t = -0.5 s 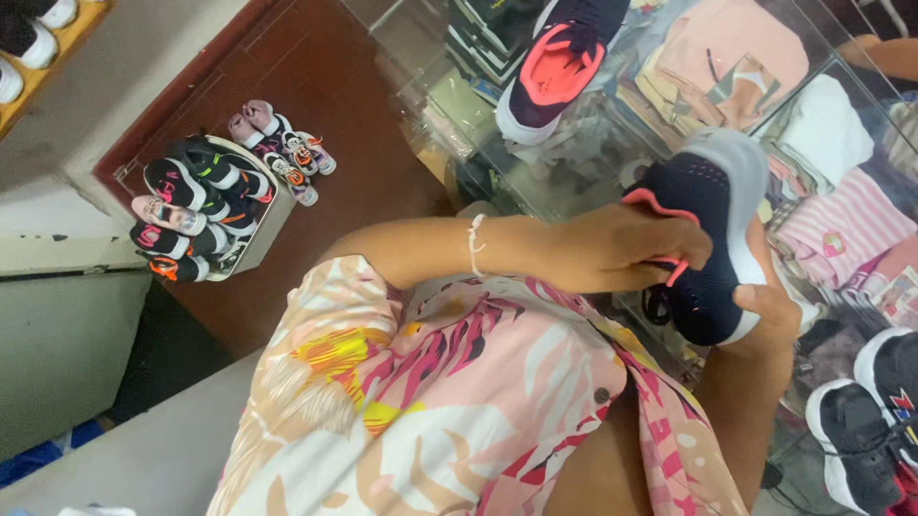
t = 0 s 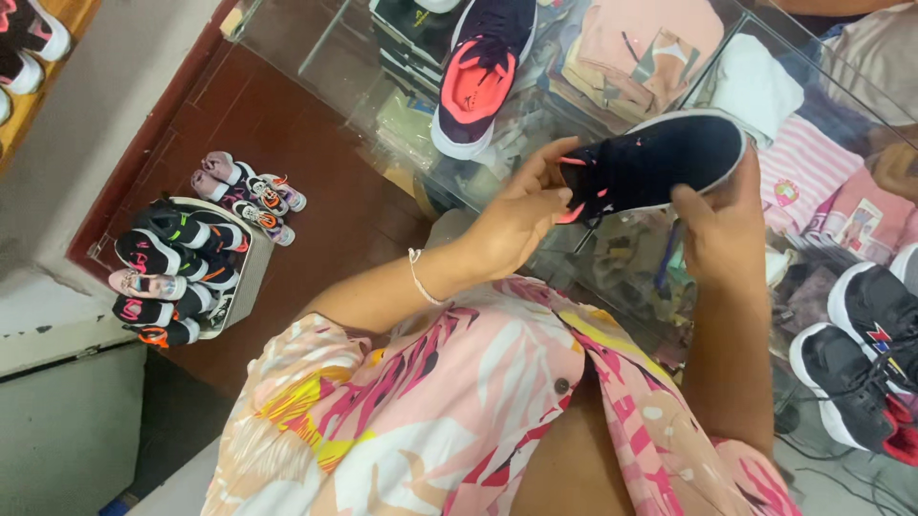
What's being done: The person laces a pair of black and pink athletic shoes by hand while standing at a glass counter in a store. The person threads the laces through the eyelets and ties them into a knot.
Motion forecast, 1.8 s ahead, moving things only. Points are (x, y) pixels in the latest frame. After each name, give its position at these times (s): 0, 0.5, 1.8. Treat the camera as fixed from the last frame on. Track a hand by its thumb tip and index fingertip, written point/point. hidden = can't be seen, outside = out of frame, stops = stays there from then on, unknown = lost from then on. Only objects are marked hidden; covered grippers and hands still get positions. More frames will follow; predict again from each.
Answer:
black and pink athletic shoe: (653, 165) (561, 88) outside
black and pink athletic shoe: (483, 69) (483, 69) outside
left hand: (564, 196)/(574, 143) (520, 198)/(546, 140) outside
right hand: (695, 169)/(704, 139) (600, 86)/(617, 43) (448, 17)/outside

